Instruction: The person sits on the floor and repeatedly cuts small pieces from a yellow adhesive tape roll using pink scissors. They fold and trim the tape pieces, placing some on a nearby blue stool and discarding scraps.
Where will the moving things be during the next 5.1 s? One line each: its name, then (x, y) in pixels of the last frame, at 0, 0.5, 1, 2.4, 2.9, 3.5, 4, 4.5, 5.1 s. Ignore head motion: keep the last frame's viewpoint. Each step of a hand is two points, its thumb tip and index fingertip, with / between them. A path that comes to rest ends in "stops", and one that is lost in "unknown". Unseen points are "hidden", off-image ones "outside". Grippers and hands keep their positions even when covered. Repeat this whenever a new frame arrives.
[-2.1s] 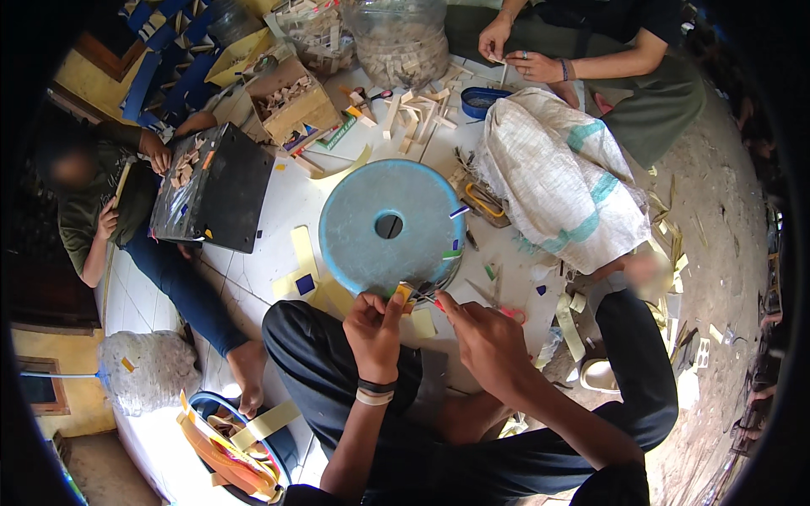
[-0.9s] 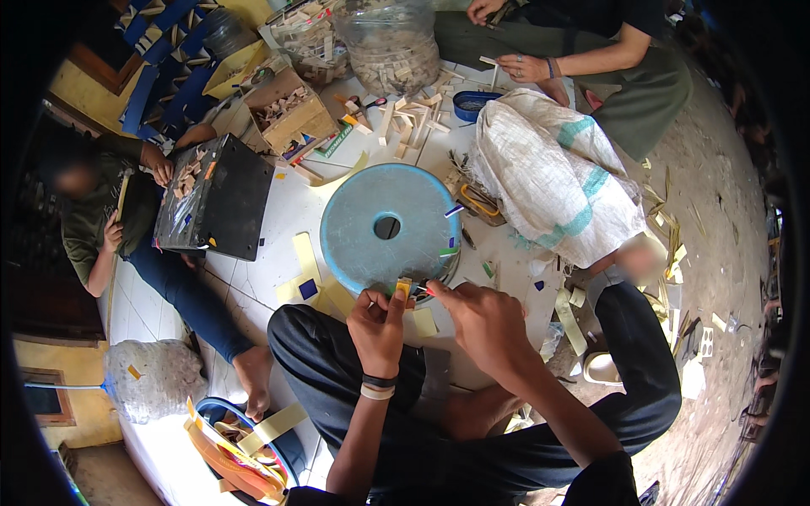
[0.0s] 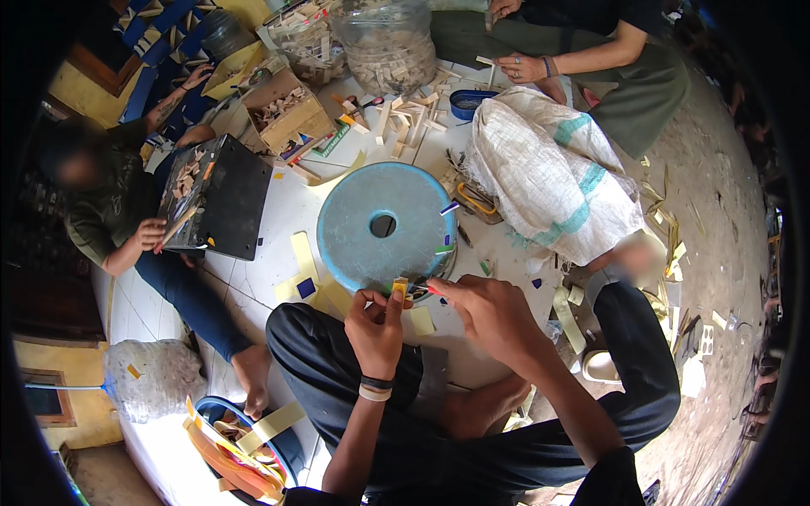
red utility knife: (432, 290) (436, 268) (449, 293) (416, 309) (466, 315) (475, 319) stops
yellow-wrapped U-shaped wooden piece: (399, 291) (398, 298) (396, 299) (401, 300) (432, 334) (443, 318) (443, 306) (441, 325) (428, 369)
left hand: (397, 292)/(385, 306) (395, 293)/(388, 306) (392, 292)/(388, 308) (391, 290)/(383, 309) (417, 327)/(413, 314) (434, 365)/(425, 349) (426, 350)/(415, 337) (417, 351)/(411, 338) (429, 379)/(428, 359)
right hand: (461, 305)/(436, 281) (467, 304)/(451, 262) (466, 329)/(448, 286) (437, 363)/(429, 311) (475, 328)/(477, 296) (451, 363)/(454, 347) (490, 344)/(495, 348) (445, 378)/(453, 335) (430, 388)/(432, 363)

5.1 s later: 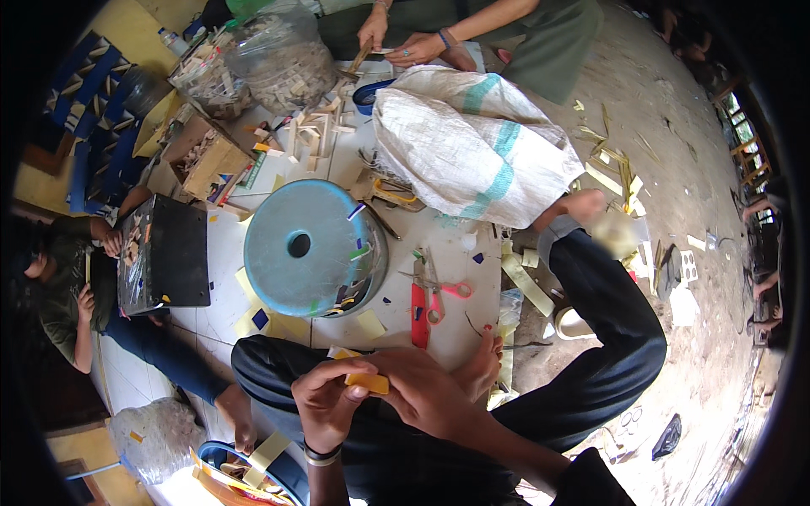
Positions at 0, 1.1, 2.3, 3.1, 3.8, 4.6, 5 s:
pink scissors: (437, 287) (437, 287) (437, 287) (441, 294) (428, 346) (422, 342) (419, 341)
yellow-wrapped U-shaped wooden piece: (363, 376) (435, 379) (415, 396) (411, 402) stops
yellow tape strip: hidden (293, 314) (323, 331) (362, 306) (375, 300) (387, 302) (388, 304)
left hand: (367, 385)/(361, 366) (302, 321)/(284, 321) (322, 329)/(324, 303) (359, 308)/(368, 302) (374, 304)/(377, 299) (386, 311)/(386, 298) (388, 312)/(387, 303)
right hand: (377, 392)/(370, 368) (454, 325)/(444, 336) (424, 337)/(419, 333) (452, 314)/(462, 301) (425, 378)/(429, 337) (421, 380)/(421, 338) (417, 381)/(419, 338)

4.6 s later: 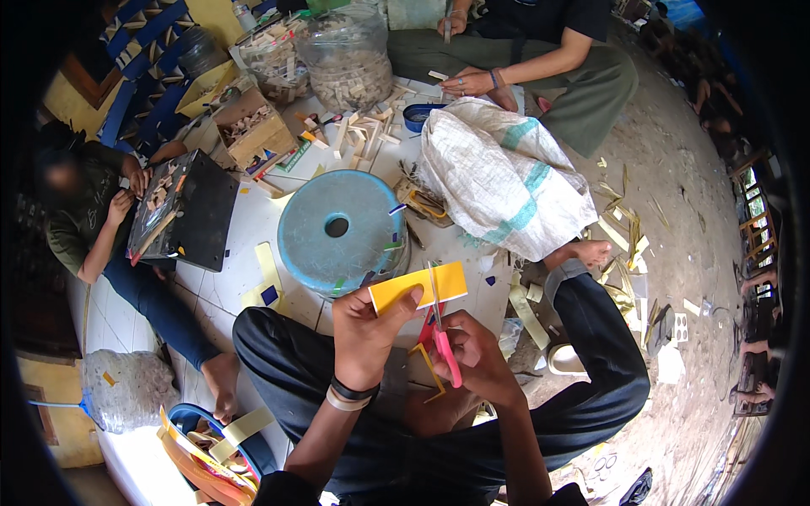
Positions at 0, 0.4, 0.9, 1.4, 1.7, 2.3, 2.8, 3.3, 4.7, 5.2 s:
pink scissors: (440, 333) (438, 330) (435, 327) (430, 330) (419, 332) (331, 289) (351, 305) (445, 311) hidden hidden
yellow tape strip: (418, 288) (419, 290) (415, 290) (412, 297) (401, 303) (318, 264) (283, 259) (304, 242) (318, 238) (318, 238)
small yellow tape square: hidden hidden hidden hidden hidden hidden (338, 261) (343, 261) (407, 285) (417, 282)
left hand: (417, 295)/(417, 285) (418, 297)/(418, 289) (414, 299)/(413, 291) (412, 306)/(410, 299) (399, 310)/(397, 302) (310, 271)/(314, 260) (297, 260)/(292, 254) (342, 270)/(325, 247) (386, 297)/(391, 282) (388, 288)/(403, 277)
right hand: (429, 372)/(436, 333) (426, 371)/(435, 331) (424, 371)/(434, 334) (421, 371)/(429, 338) (409, 371)/(417, 336) (328, 315)/(339, 299) (357, 333)/(360, 315) (445, 335)/(456, 306) (420, 287)/(429, 278) (434, 284)/(442, 273)

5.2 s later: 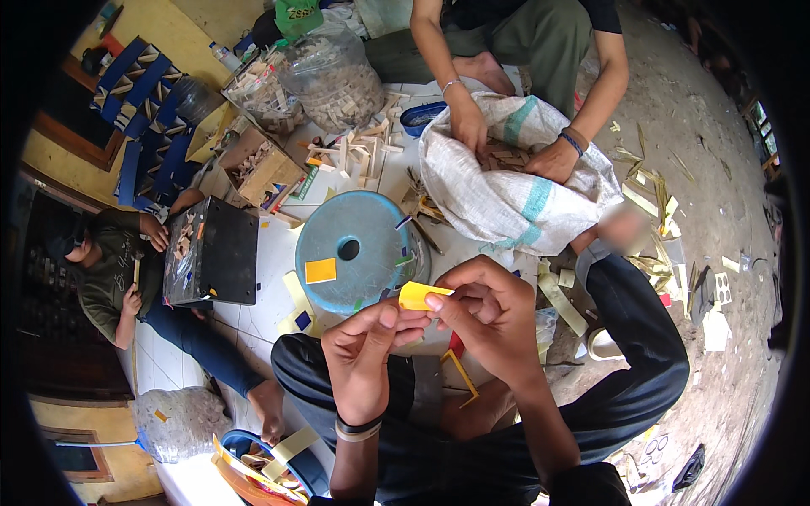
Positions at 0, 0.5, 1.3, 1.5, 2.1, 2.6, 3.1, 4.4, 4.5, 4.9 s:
small yellow tape square: (423, 297) (419, 304) (419, 308) (419, 308) (417, 312) (415, 308) (417, 295) (402, 296) (404, 299) (406, 304)
left hand: (387, 312)/(403, 298) (390, 318)/(402, 303) (382, 322)/(395, 306) (385, 325)/(392, 308) (385, 328)/(388, 314) (381, 329)/(388, 315) (400, 326)/(400, 314) (402, 302)/(378, 277) (404, 304)/(380, 278) (409, 318)/(386, 285)
right hand: (433, 301)/(440, 288) (430, 310)/(439, 298) (431, 312)/(436, 302) (432, 313)/(438, 300) (429, 316)/(438, 304) (425, 317)/(434, 295) (429, 321)/(429, 305) (439, 318)/(443, 298) (441, 312)/(444, 292) (446, 307)/(446, 296)

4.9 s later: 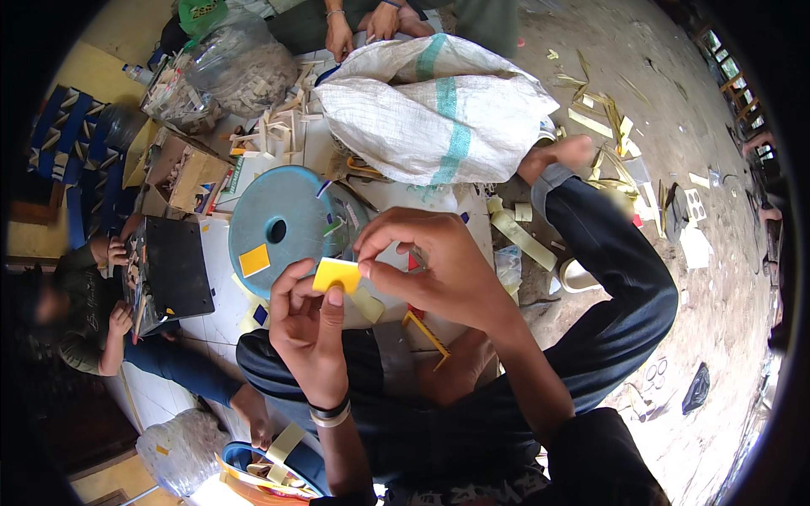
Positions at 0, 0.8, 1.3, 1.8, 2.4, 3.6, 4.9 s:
yellow-wrapped U-shaped wooden piece: (430, 336) (379, 301) (331, 298) (324, 300) (324, 301) (314, 309) (334, 317)
small yellow tape square: (337, 276) (392, 212) (369, 257) (355, 266) (343, 278) (328, 292) (340, 282)
left hand: (339, 290)/(307, 260) (386, 329)/(371, 303) (330, 328)/(332, 298) (311, 321)/(331, 308) (341, 309)/(326, 311) (333, 299)/(335, 312) (300, 303)/(345, 311)
right hand: (372, 270)/(370, 257) (421, 212)/(416, 213) (397, 249)/(387, 250) (383, 261)/(378, 264) (373, 271)/(371, 270) (355, 283)/(351, 276) (344, 301)/(373, 257)

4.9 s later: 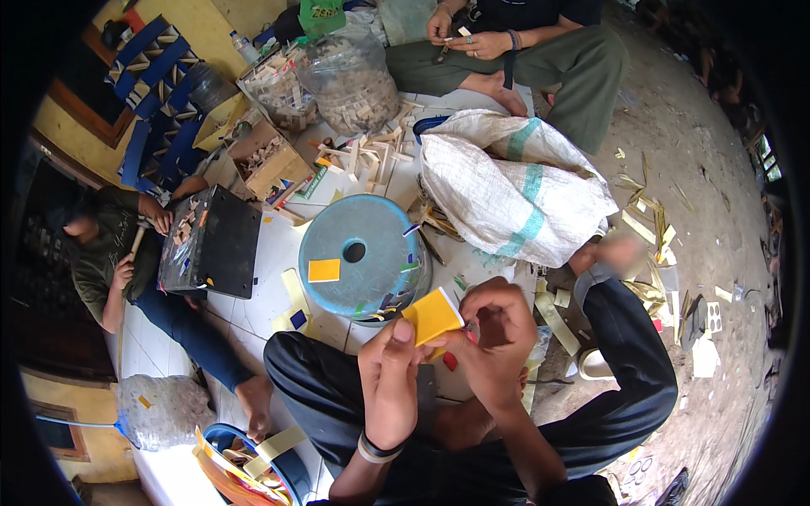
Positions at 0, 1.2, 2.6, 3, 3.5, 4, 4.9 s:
yellow-wrapped U-shaped wooden piece: (418, 344) (433, 355) (421, 386) (417, 387) (401, 349) (397, 340) (446, 353)
small yellow tape square: (432, 316) (439, 321) (403, 328) (401, 327) (382, 293) (374, 287) (379, 324)
left hand: (398, 324)/(426, 342) (419, 327)/(442, 343) (375, 333)/(397, 327) (356, 323)/(411, 327) (356, 306)/(404, 299) (362, 310)/(374, 301) (390, 355)/(388, 325)
right hand: (427, 333)/(463, 304) (459, 344)/(458, 331) (488, 323)/(504, 295) (430, 360)/(430, 327) (441, 379)/(422, 365) (424, 393)/(427, 371) (535, 320)/(496, 339)

